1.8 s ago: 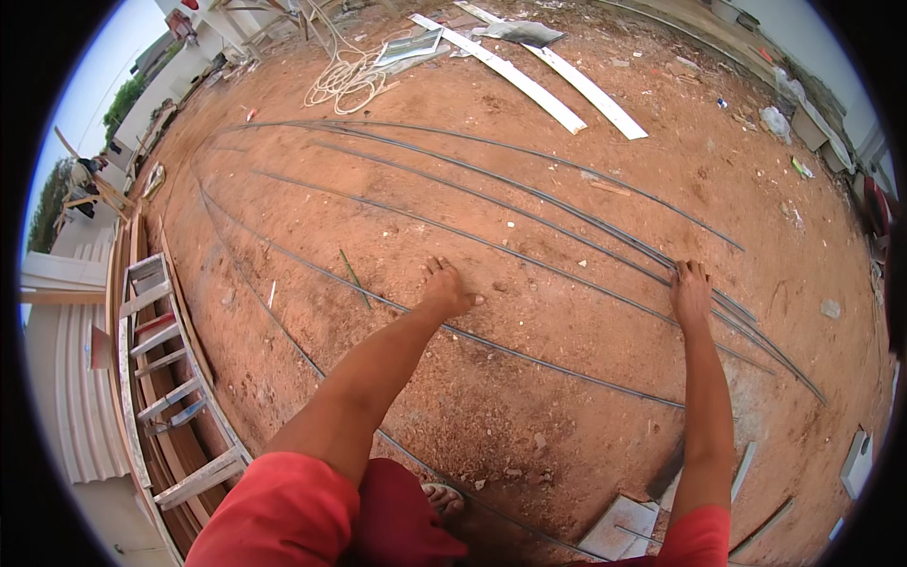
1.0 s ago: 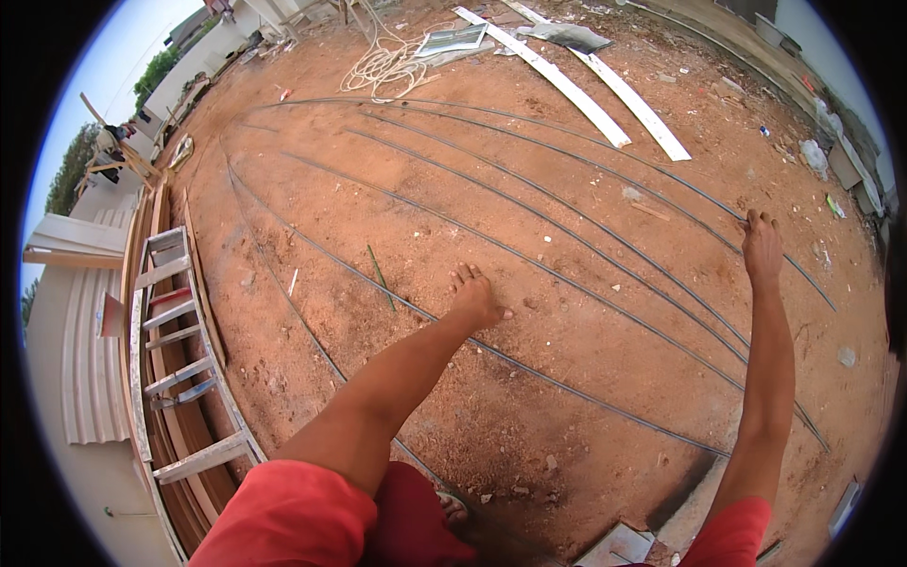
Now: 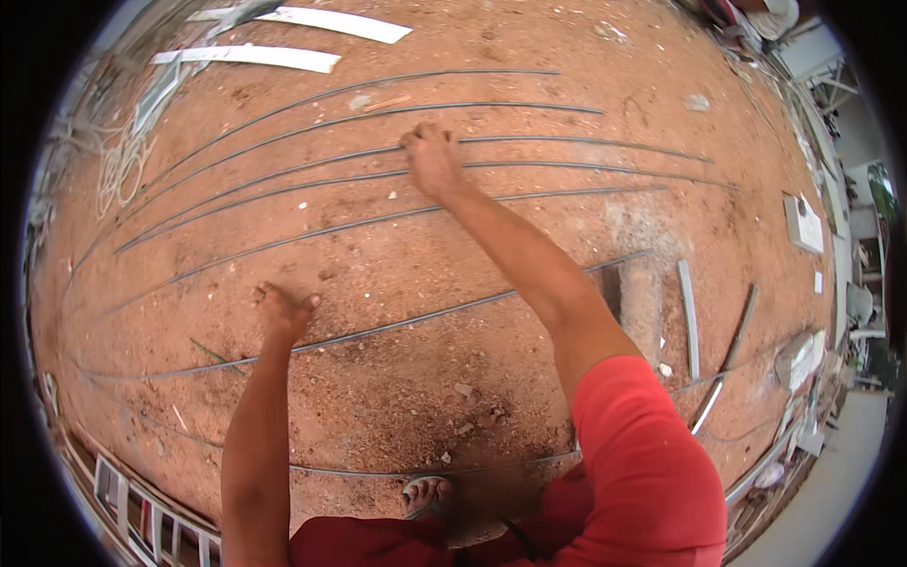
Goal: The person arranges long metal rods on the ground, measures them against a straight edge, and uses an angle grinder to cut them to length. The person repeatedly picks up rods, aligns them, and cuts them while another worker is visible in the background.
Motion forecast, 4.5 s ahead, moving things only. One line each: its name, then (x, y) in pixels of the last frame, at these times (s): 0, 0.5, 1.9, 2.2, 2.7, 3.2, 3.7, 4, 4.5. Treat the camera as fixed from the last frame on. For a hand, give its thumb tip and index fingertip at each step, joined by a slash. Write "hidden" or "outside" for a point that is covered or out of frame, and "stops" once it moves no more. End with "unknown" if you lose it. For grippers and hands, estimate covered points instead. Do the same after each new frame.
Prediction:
long bent steel rod: (383, 329) (383, 329) (383, 329) (383, 329) (383, 329) (393, 289) (363, 302) (355, 302) (394, 377)
straight steel rod: (340, 228) (388, 192) (401, 159) (386, 141) stops
left hand: (311, 294)/(263, 281) (296, 294)/(257, 280) (305, 293)/(248, 284) (302, 287)/(252, 271) (355, 309)/(343, 292) (378, 317)/(378, 311) (385, 313)/(381, 293) (393, 314)/(382, 306) (422, 392)/(405, 391)
right hand: (399, 142)/(395, 131) (365, 208)/(362, 197) (551, 141)/(554, 129) (552, 277)/(547, 264) (526, 453)/(515, 435) (587, 414)/(598, 407) (531, 450)/(523, 441) (545, 456)/(543, 449) (556, 393)/(559, 387)

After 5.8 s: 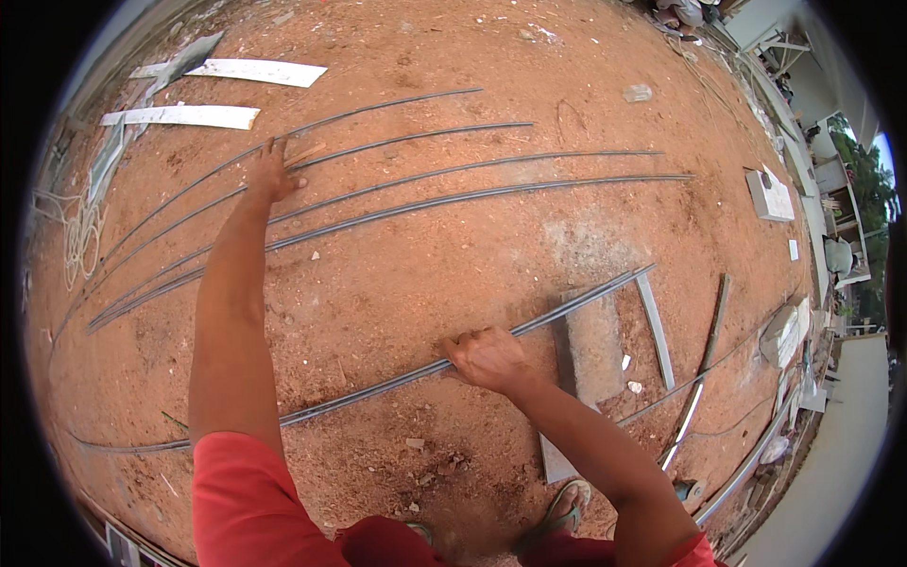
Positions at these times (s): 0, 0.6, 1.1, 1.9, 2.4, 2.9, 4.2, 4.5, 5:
long bent steel rod: (248, 153) (280, 167) (272, 167) (240, 329) (260, 313) (212, 141) (769, 59) (807, 96) (829, 187)
long bent steel rod: (425, 371) (436, 371) (428, 362) (410, 484) outside hidden hidden hidden hidden
left hand: (297, 183)/(281, 134) (302, 179)/(290, 158) (286, 173)/(277, 171) (382, 387)/(356, 380) (276, 358)/(241, 374) unknown
right hand: (439, 377)/(456, 354) (443, 377)/(463, 356) (445, 372)/(462, 351) (557, 487)/(569, 470) outside/(622, 562) unknown

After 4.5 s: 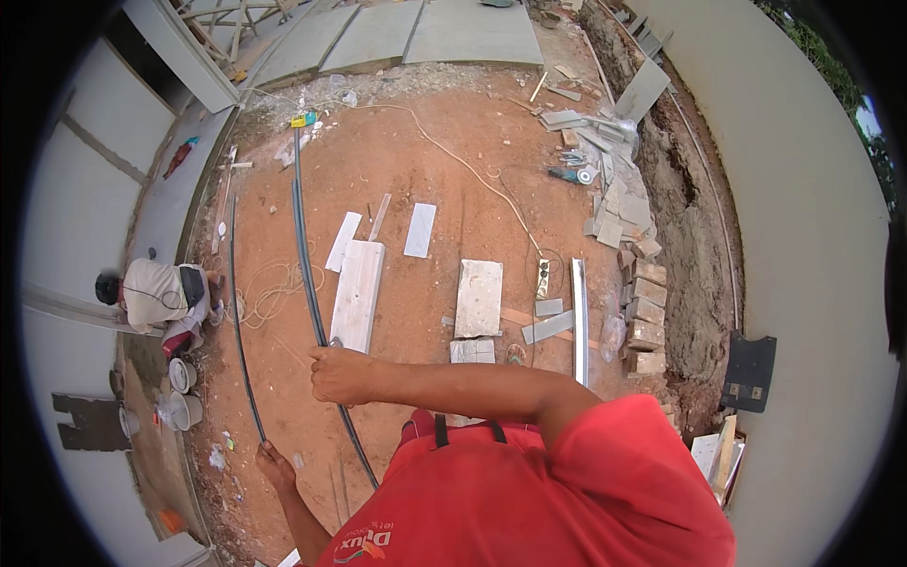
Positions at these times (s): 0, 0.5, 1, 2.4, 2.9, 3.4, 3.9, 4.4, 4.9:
long bent steel rod: (255, 414) (323, 327) (376, 244) (391, 456) stops
long bent steel rod: (330, 369) (401, 250) (449, 182) (475, 467) stops
left hand: (267, 440)/(275, 455) (324, 340)/(330, 358) (376, 248)/(374, 255) (535, 244)/(541, 247) (445, 224)/(449, 227) (335, 113)/(333, 117) (254, 182)/(249, 193) (240, 305)/(244, 308) (257, 461)/(257, 462)
right hand: (341, 395)/(341, 391) (414, 275)/(412, 263) (447, 185)/(448, 187) (506, 157)/(498, 159) (448, 124)/(448, 124) (349, 204)/(350, 203) (296, 280)/(296, 279) (305, 358)/(304, 357) (325, 423)/(325, 421)

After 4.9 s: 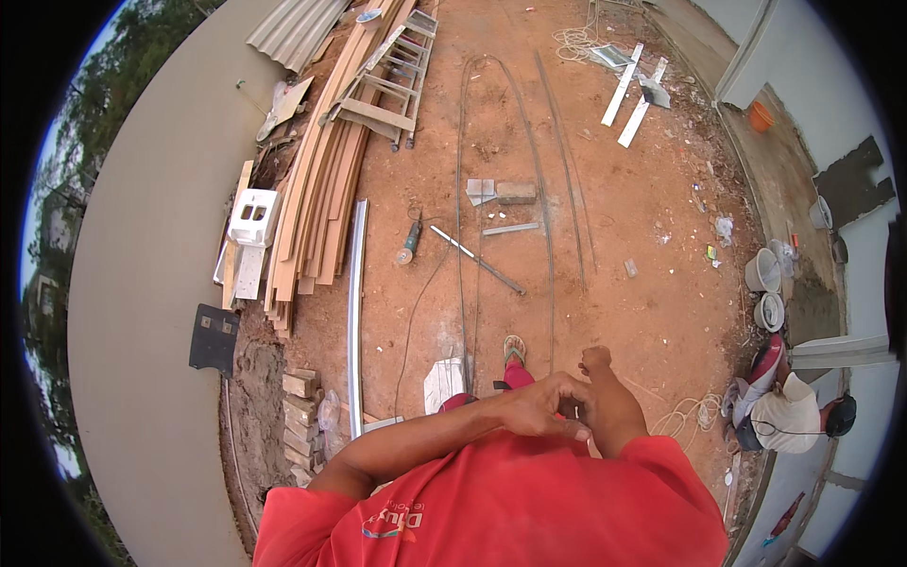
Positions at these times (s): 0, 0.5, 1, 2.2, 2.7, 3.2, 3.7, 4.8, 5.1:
long bent steel rod: (547, 227) (547, 227) (547, 227) (548, 245) (562, 232) (577, 242) (573, 321) stops
long bent steel rod: (461, 276) (461, 276) (461, 276) (434, 239) (451, 224) (482, 230) (465, 269) (482, 256) (493, 285)
left hand: (579, 427)/(581, 423) (426, 305)/(429, 303) (379, 305)/(382, 307) (454, 225)/(448, 228) (462, 215)/(460, 221) (489, 212)/(489, 215) (484, 198)/(485, 202) (495, 207)/(491, 213) (502, 193)/(496, 198)
right hand: (583, 351)/(584, 352) (557, 347)/(559, 350) (440, 414)/(442, 417) (547, 261)/(557, 260) (563, 252)/(570, 254) (552, 255)/(558, 255) (474, 313)/(478, 316) (476, 319)/(482, 318) (492, 318)/(498, 320)

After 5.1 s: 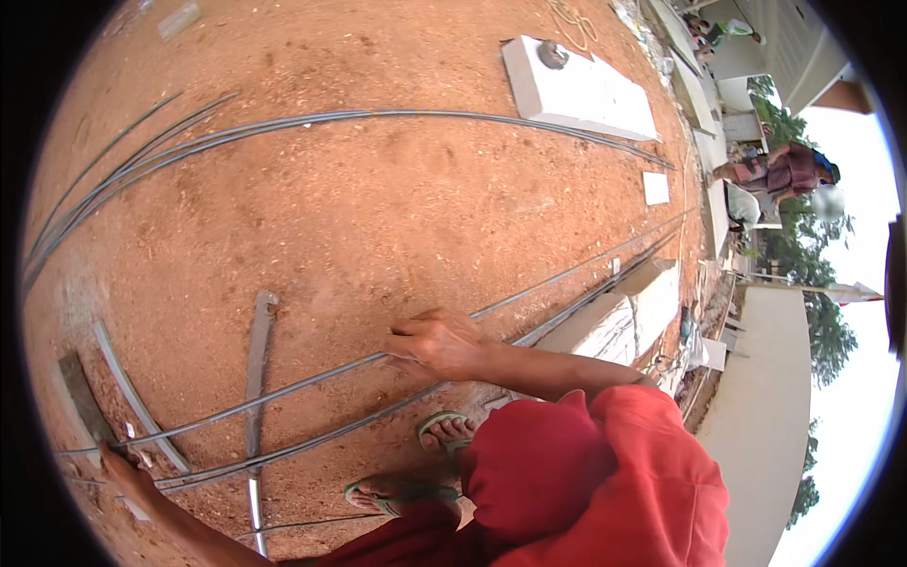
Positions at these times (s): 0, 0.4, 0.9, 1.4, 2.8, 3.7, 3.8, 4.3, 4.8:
long bent steel rod: (291, 388) (310, 338) (286, 355) (332, 343) stops
straight steel rod: (425, 391) (425, 391) (425, 391) (425, 391) (404, 407) (442, 349) (447, 348) (467, 324) (437, 297)
left hand: (102, 437)/(118, 447) (90, 405)/(110, 420) (103, 396)/(117, 424) (113, 412)/(128, 424) (328, 466)/(318, 455) (378, 392)/(372, 383) (393, 389)/(386, 375) (439, 347)/(444, 329) (425, 445)/(412, 448)
right hand: (392, 364)/(393, 347) (374, 331)/(379, 315) (377, 338)/(366, 322) (388, 426)/(368, 409) (416, 437)/(390, 419) (450, 358)/(430, 345) (461, 354)/(443, 341) (512, 308)/(506, 299) (452, 335)/(455, 330)

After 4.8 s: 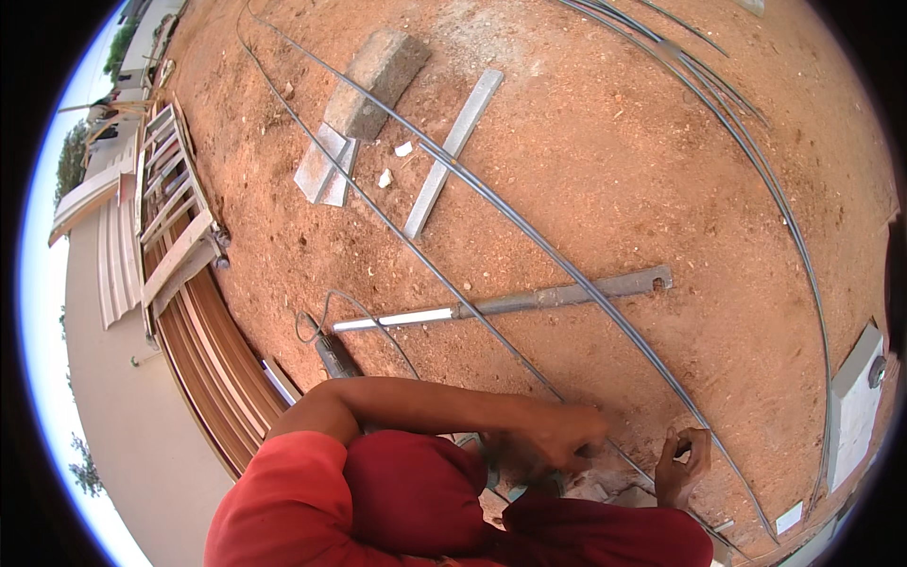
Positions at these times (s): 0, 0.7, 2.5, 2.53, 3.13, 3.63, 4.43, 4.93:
long bent steel rod: (539, 238) (539, 238) (539, 238) (539, 238) (539, 238) (747, 502) stops
straight steel rod: (631, 333) (631, 333) (631, 333) (631, 333) (631, 333) (747, 508) stops
left hand: (578, 465)/(569, 454) (383, 179)/(376, 171) unknown
right hand: (673, 435)/(680, 437) (587, 404)/(599, 409) outside/(740, 565) (750, 556)/(741, 553) (743, 510)/(734, 511) stops

